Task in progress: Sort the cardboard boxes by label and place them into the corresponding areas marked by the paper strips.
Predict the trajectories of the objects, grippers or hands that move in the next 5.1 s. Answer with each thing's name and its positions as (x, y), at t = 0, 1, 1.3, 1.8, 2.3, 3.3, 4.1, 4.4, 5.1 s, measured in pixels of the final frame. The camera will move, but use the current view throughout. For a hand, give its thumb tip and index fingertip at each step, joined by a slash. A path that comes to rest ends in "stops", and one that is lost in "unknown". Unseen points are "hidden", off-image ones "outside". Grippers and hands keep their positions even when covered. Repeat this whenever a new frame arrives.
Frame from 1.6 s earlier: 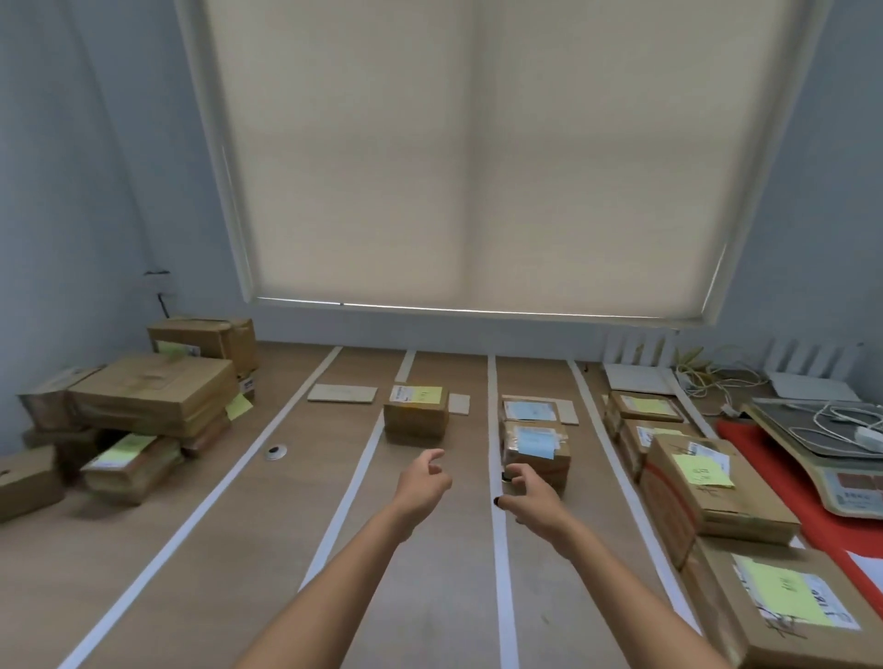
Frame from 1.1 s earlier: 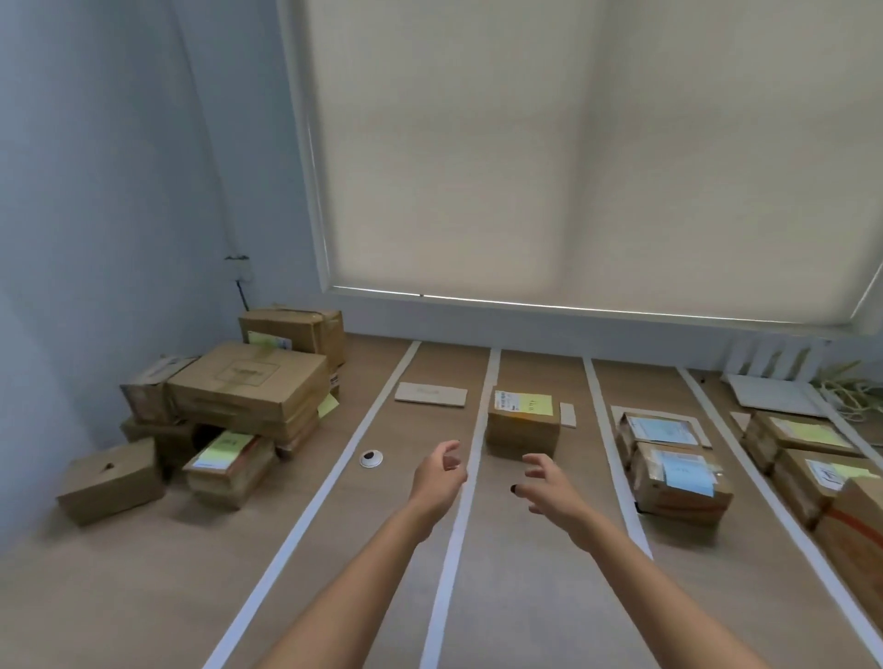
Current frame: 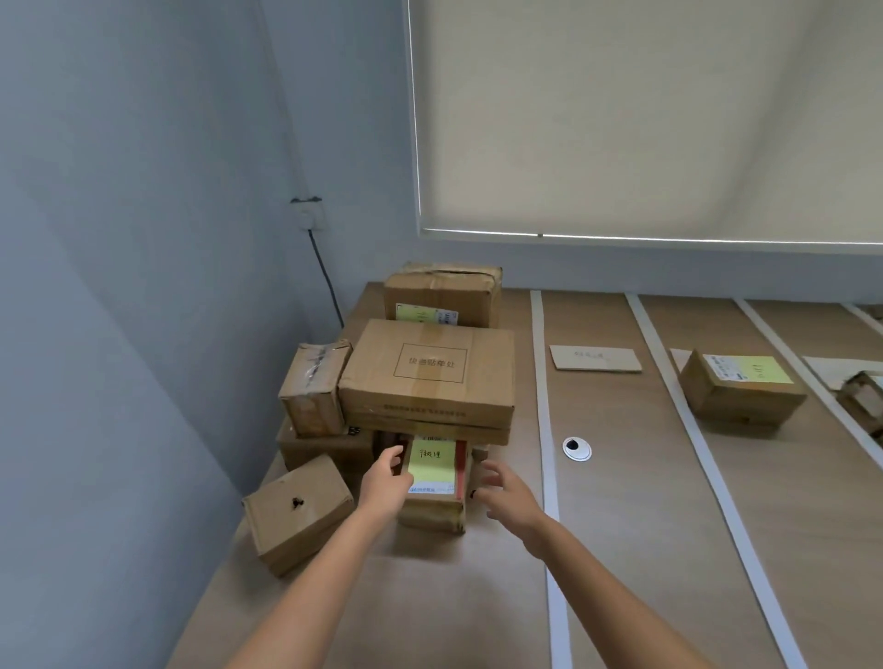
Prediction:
small box with green note and red tape: (435, 483) (438, 534) (443, 532) (551, 498) (642, 482) (580, 385) stops
left hand: (409, 474)/(398, 444) (404, 555)/(393, 530) (426, 560)/(419, 532) (530, 536)/(515, 494) (634, 510)/(619, 473) (568, 392)/(559, 378) (592, 466)/(584, 435) (535, 460)/(523, 432) (272, 465)/(277, 439)
right hand: (474, 494)/(476, 466) (445, 555)/(468, 528) (446, 561)/(451, 538) (569, 528)/(579, 509) (676, 506)/(675, 486) (609, 407)/(599, 388) (647, 477)/(642, 446) (595, 482)/(589, 450) (353, 477)/(365, 449)

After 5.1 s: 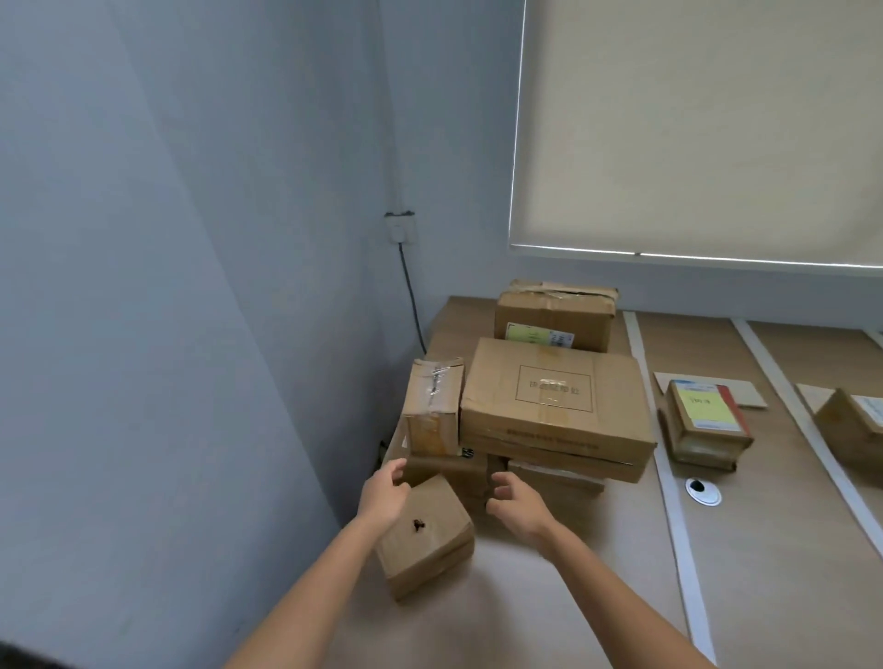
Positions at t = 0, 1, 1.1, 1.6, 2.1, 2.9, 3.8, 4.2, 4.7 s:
box with a hole and blue note: (425, 534) (615, 562) (687, 564) outside outside outside outside outside outside
left hand: (401, 484)/(401, 457) (568, 494)/(558, 485) (626, 505)/(611, 493) (828, 549)/(781, 514) (874, 593)/(856, 543) outside outside outside outside
right hand: (487, 506)/(491, 476) (686, 526)/(661, 551) (761, 536)/(730, 565) outside outside outside outside outside outside

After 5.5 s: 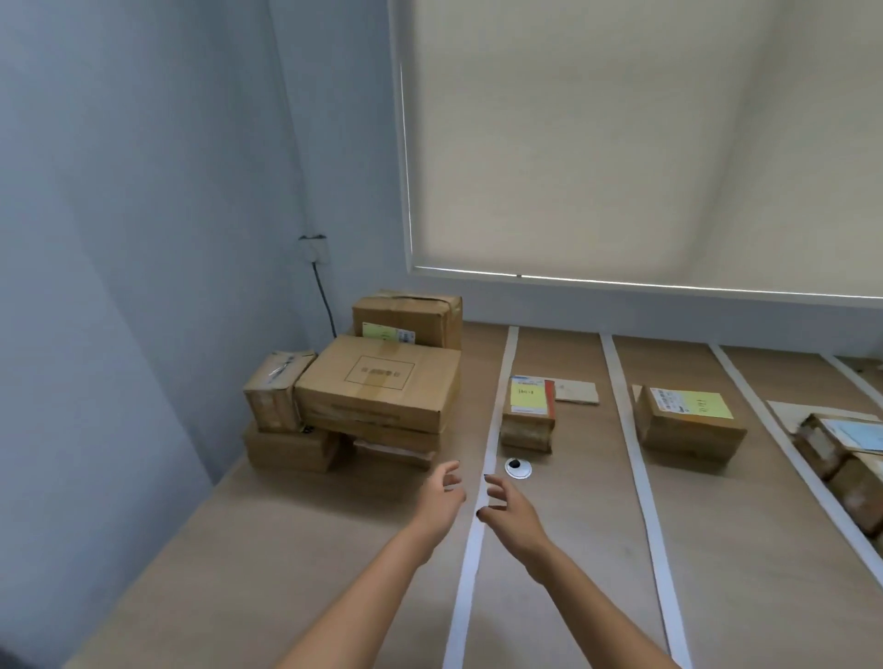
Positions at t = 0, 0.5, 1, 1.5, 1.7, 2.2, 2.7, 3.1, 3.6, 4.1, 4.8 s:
small taped box with blue note and marker writing: (277, 390) (277, 390) (278, 381) (257, 388) (236, 398) (262, 401) (370, 452) (405, 452) (435, 460) (532, 485) (725, 536)
left hand: (460, 489)/(460, 462) (272, 428)/(283, 411) (241, 397)/(244, 379) (225, 397)/(233, 380) (208, 391)/(213, 377) (247, 391)/(232, 364) (343, 421)/(338, 399) (402, 446)/(369, 406) (398, 429)/(420, 436) (523, 470)/(523, 458) (723, 546)/(703, 515)
right hand: (482, 513)/(481, 478) (286, 446)/(300, 420) (258, 407)/(287, 383) (237, 410)/(265, 382) (215, 404)/(246, 370) (244, 423)/(281, 382) (367, 461)/(373, 426) (419, 454)/(414, 420) (447, 461)/(454, 455) (553, 488)/(548, 471) (765, 564)/(769, 534)

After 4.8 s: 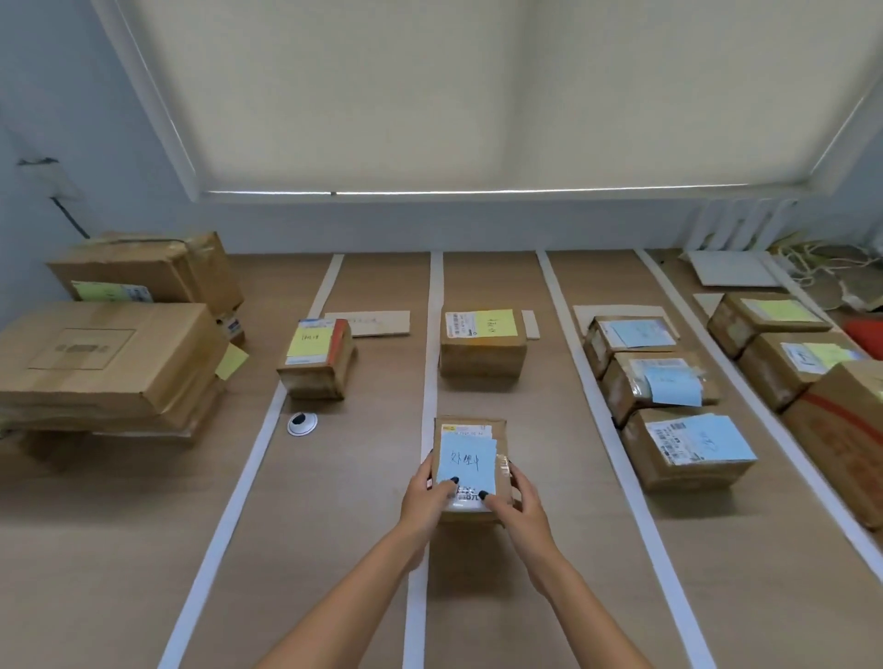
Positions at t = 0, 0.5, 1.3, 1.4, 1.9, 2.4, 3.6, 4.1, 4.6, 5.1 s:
small taped box with blue note and marker writing: (470, 466) (474, 423) (476, 388) stops
large flat cardboard box: (97, 364) (97, 364) (97, 364) (97, 364) (97, 364) (97, 364) (102, 362) (145, 365) (132, 356) (180, 386)
left hand: (452, 485)/(445, 453) (466, 457)/(450, 412) (448, 407)/(428, 385) (443, 415)/(425, 390) (391, 457)/(383, 406) (230, 475)/(239, 422) outside outside outside outside
right hand: (485, 496)/(501, 461) (489, 455)/(500, 428) (492, 413)/(513, 397) (493, 424)/(510, 401) (445, 460)/(456, 411) (273, 480)/(297, 425) (45, 428)/(77, 385) (134, 380)/(166, 377) (123, 388)/(163, 376) (176, 443)/(216, 422)

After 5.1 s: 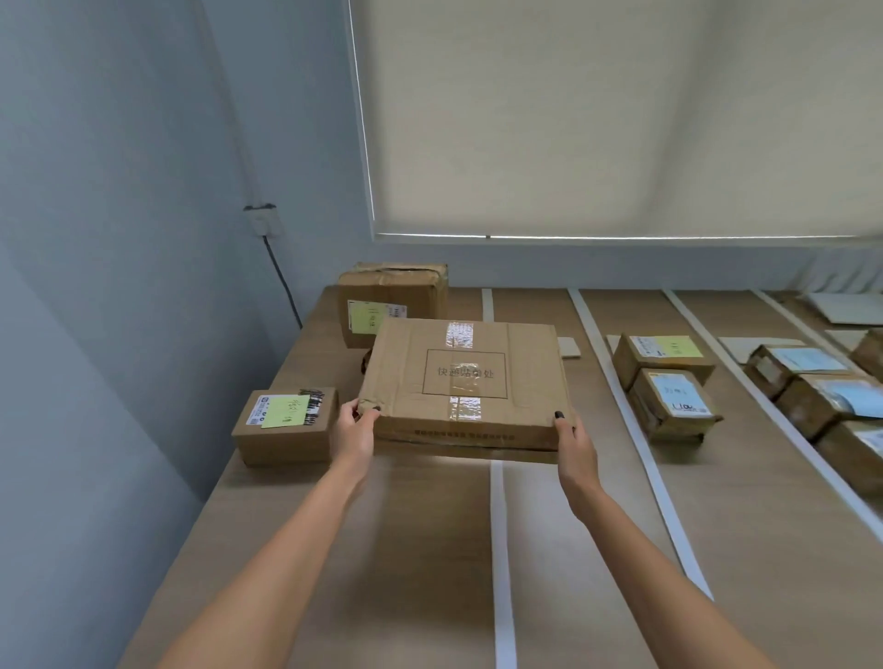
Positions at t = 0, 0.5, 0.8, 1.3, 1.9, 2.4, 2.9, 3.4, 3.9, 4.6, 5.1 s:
large flat cardboard box: (465, 385) (565, 406) (587, 404) (595, 421) (589, 431) (596, 426) (586, 467) (574, 438) (576, 431) stops
left hand: (373, 410)/(362, 400) (495, 437)/(478, 422) (520, 434)/(500, 420) (528, 410)/(512, 394) (553, 408)/(506, 381) (541, 421)/(523, 404) (526, 455)/(506, 441) (504, 456)/(498, 434) (508, 438)/(499, 419) (531, 422)/(519, 399) (441, 418)/(441, 392)
right hand: (557, 415)/(559, 405) (715, 453)/(706, 435) (747, 455)/(733, 437) (754, 439)/(746, 415) (747, 427)/(747, 405) (732, 438)/(735, 409) (696, 474)/(695, 464) (667, 466)/(673, 440) (660, 466)/(668, 442) (644, 443)/(652, 405) (531, 432)/(535, 395)

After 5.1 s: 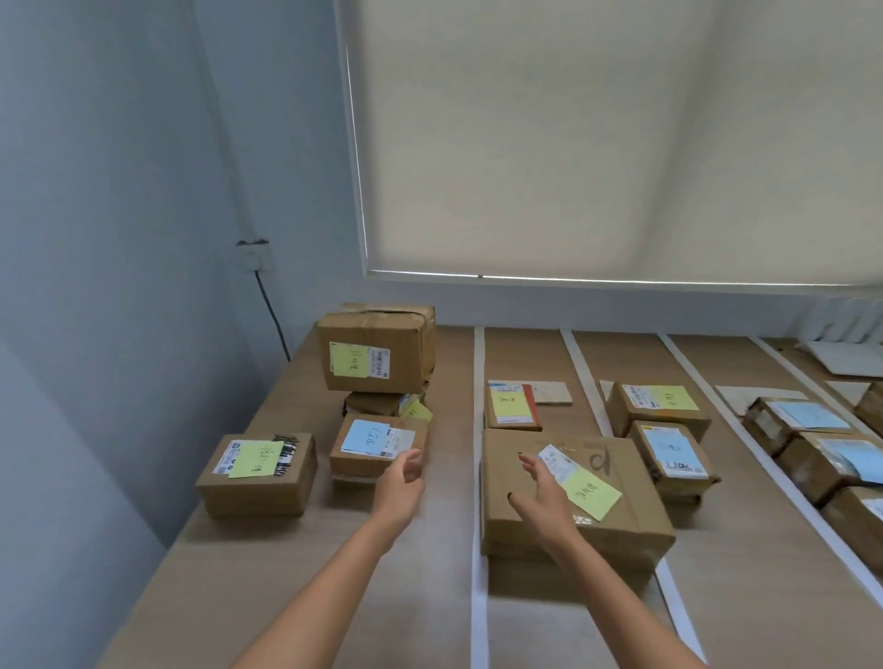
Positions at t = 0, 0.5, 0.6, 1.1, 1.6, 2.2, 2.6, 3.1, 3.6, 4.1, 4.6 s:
shallow box with blue note and white label: (378, 447) (378, 447) (378, 447) (380, 445) (410, 431) (677, 423) (816, 433) outside outside outside outside
left hand: (416, 479)/(418, 448) (336, 471)/(334, 444) (340, 466)/(336, 442) (344, 438)/(336, 432) (372, 433)/(357, 417) (634, 428)/(599, 400) (767, 434)/(730, 406) outside outside outside outside
right hand: (512, 497)/(518, 455) (410, 476)/(424, 449) (406, 470)/(422, 448) (407, 449)/(421, 443) (443, 439)/(452, 424) (732, 440)/(721, 415) (880, 453)/(863, 428) outside outside outside outside

